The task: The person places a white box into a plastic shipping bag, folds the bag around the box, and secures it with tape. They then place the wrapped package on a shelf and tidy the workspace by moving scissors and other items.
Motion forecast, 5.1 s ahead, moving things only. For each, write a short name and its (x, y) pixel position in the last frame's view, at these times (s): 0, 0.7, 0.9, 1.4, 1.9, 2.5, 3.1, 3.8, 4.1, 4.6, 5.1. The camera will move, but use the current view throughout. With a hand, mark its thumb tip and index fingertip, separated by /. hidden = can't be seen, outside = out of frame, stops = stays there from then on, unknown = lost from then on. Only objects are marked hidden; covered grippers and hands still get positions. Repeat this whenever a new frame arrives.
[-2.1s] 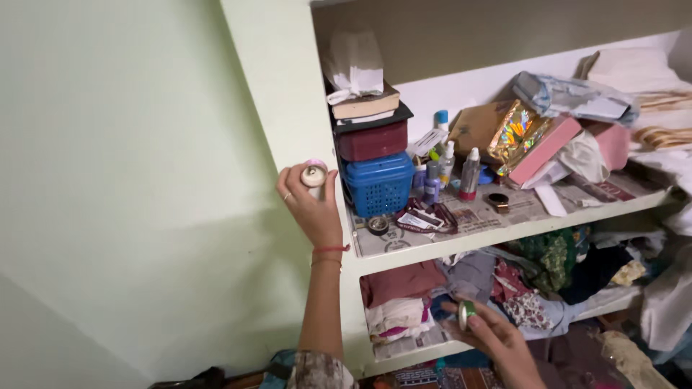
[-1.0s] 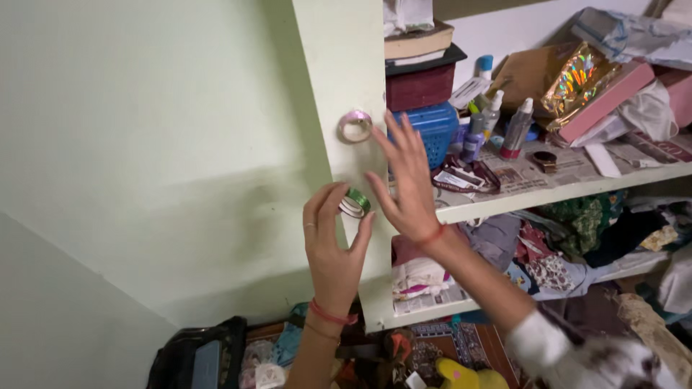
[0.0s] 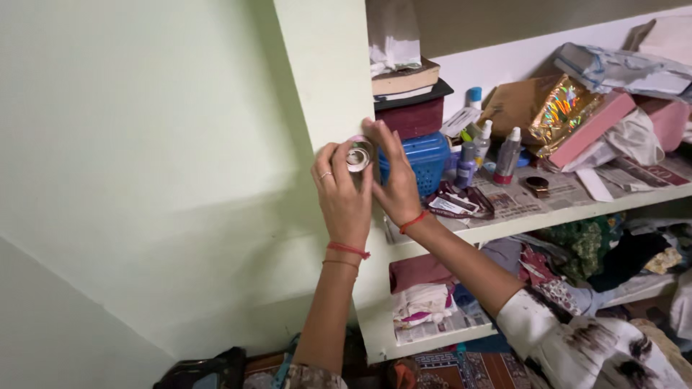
green tape roll: (358, 157) (392, 164) (377, 188) (426, 197) (411, 204) (413, 201) (409, 207) (409, 207) hidden hidden hidden
pink tape roll: (360, 143) (417, 182) (413, 205) hidden hidden hidden (410, 213) (410, 213) hidden hidden hidden
small white tape roll: (356, 159) (388, 165) (373, 189) (422, 196) (409, 201) (412, 197) (409, 202) (409, 202) hidden hidden hidden
left hand: (369, 167)/(349, 142) (409, 172)/(380, 147) (391, 196)/(364, 172) (425, 209)/(420, 183) (413, 210)/(402, 187) (417, 204)/(402, 180) (406, 280)/(400, 262) outside/(629, 369) unknown
right hand: (361, 173)/(382, 125) (408, 191)/(425, 161) (405, 212)/(421, 186) (411, 218)/(417, 190) (408, 216)/(417, 189) (411, 211)/(424, 181) (440, 274)/(465, 247) outside unknown

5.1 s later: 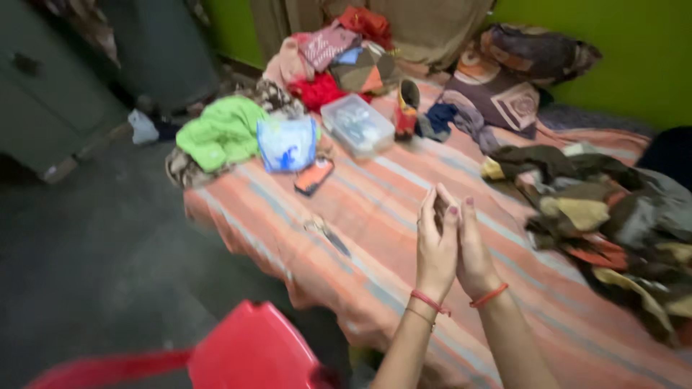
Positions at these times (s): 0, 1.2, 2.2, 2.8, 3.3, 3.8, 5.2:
brass-handled scissors: (328, 234) (328, 234) (328, 234) (328, 234) (342, 230) (381, 242) (419, 232)
left hand: (451, 209)/(435, 189) (342, 249)/(339, 259) (354, 253)/(342, 258) (352, 248)/(347, 259) (349, 231)/(328, 216) (378, 233)/(369, 228) (333, 195)/(329, 192)
right hand: (468, 202)/(434, 190) (392, 140)/(389, 149) (426, 153)/(421, 162) (436, 164)/(429, 175) (440, 181)/(434, 191) (400, 224)/(409, 218) (413, 235)/(413, 247)

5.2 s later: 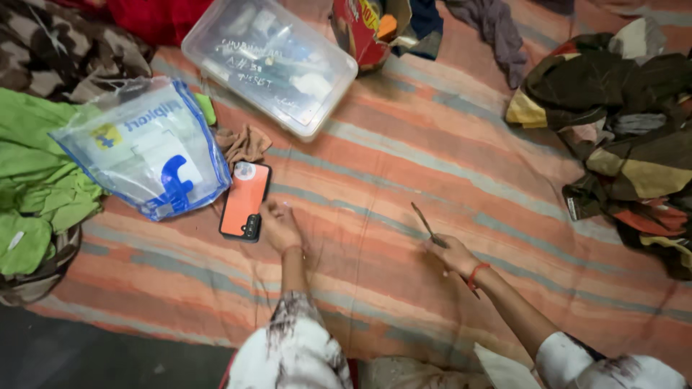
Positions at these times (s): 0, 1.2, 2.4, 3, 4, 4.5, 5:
brass-handled scissors: (436, 239) (457, 253) (452, 254) (339, 224) (543, 294) (495, 280) (483, 266)
left hand: (288, 207)/(279, 204) (339, 272)/(340, 270) (277, 278)/(277, 279) outside (397, 292)/(393, 286) (381, 263)/(372, 263) (402, 199)/(405, 196)
right hand: (427, 243)/(427, 249) (451, 275)/(453, 281) (449, 287)/(451, 291) (334, 314)/(346, 311) (549, 333)/(555, 339) (506, 308)/(511, 317) (488, 271)/(491, 278)

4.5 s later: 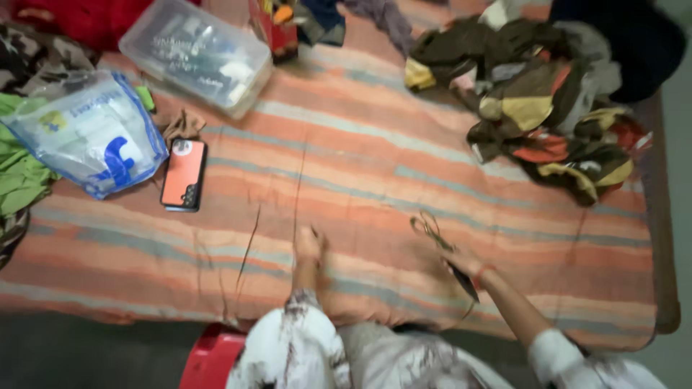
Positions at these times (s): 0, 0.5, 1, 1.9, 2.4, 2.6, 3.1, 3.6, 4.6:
brass-handled scissors: (444, 250) (426, 221) (420, 219) (389, 231) (376, 234) (388, 247) (457, 301) outside outside
left hand: (324, 234)/(317, 235) (330, 167)/(332, 163) (339, 175)/(335, 170) (142, 362)/(146, 370) (175, 290)/(173, 291) (233, 246)/(233, 238) (441, 279)/(470, 266) outside outside
right hand: (436, 252)/(443, 260) (416, 222)/(422, 230) (408, 218)/(414, 227) (380, 234)/(388, 238) (368, 233)/(372, 243) (383, 246)/(381, 254) (439, 300)/(442, 300) outside outside

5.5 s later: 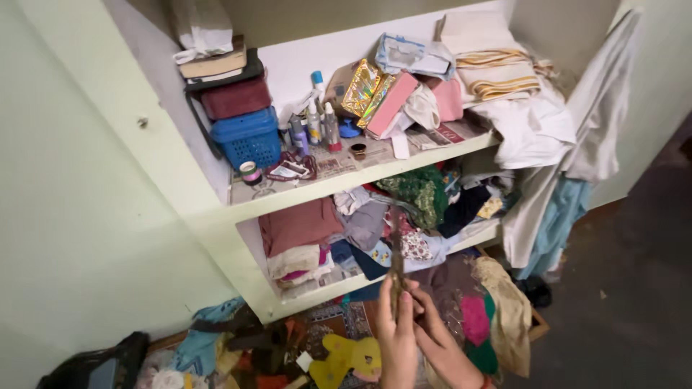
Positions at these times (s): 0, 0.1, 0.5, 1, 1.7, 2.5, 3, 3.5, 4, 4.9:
brass-handled scissors: (397, 276) (400, 260) (312, 116) (293, 66) (296, 101) (299, 113) (297, 111) (297, 116) (302, 112) (303, 106)
left hand: (405, 290)/(401, 270) (403, 274)/(400, 257) (315, 134)/(304, 124) (291, 78)/(287, 59) (295, 106)/(295, 94) (290, 110)/(290, 111) (287, 106)/(289, 107) (292, 108)/(292, 109) (295, 108)/(294, 108) (355, 137)/(355, 130)
right hand: (408, 323)/(407, 286) (403, 306)/(403, 274) (410, 224)/(408, 201) (425, 176)/(421, 156) (415, 145)/(410, 127) (404, 132)/(399, 109) (402, 133)/(397, 111) (400, 135)/(396, 114) (402, 137)/(397, 118) (455, 137)/(450, 135)

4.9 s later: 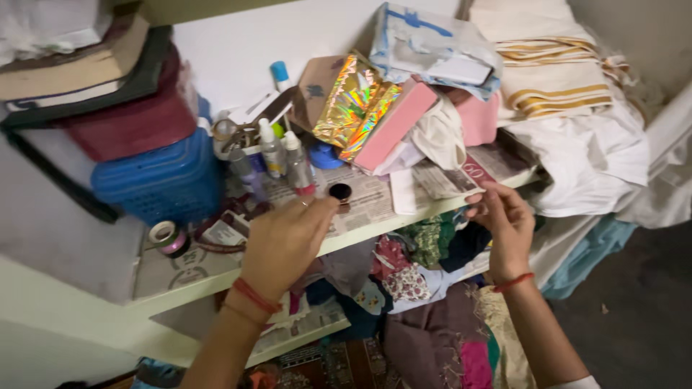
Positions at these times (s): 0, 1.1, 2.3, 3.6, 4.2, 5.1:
box wrapped in blue and white shipping bag: (436, 51) (436, 51) (415, 10) (425, 44) stops
left hand: (331, 216)/(332, 204) (414, 200)/(407, 181) (386, 140)/(371, 94) outside outside unknown
right hand: (490, 193)/(481, 184) (497, 209)/(486, 199) outside outside outside outside

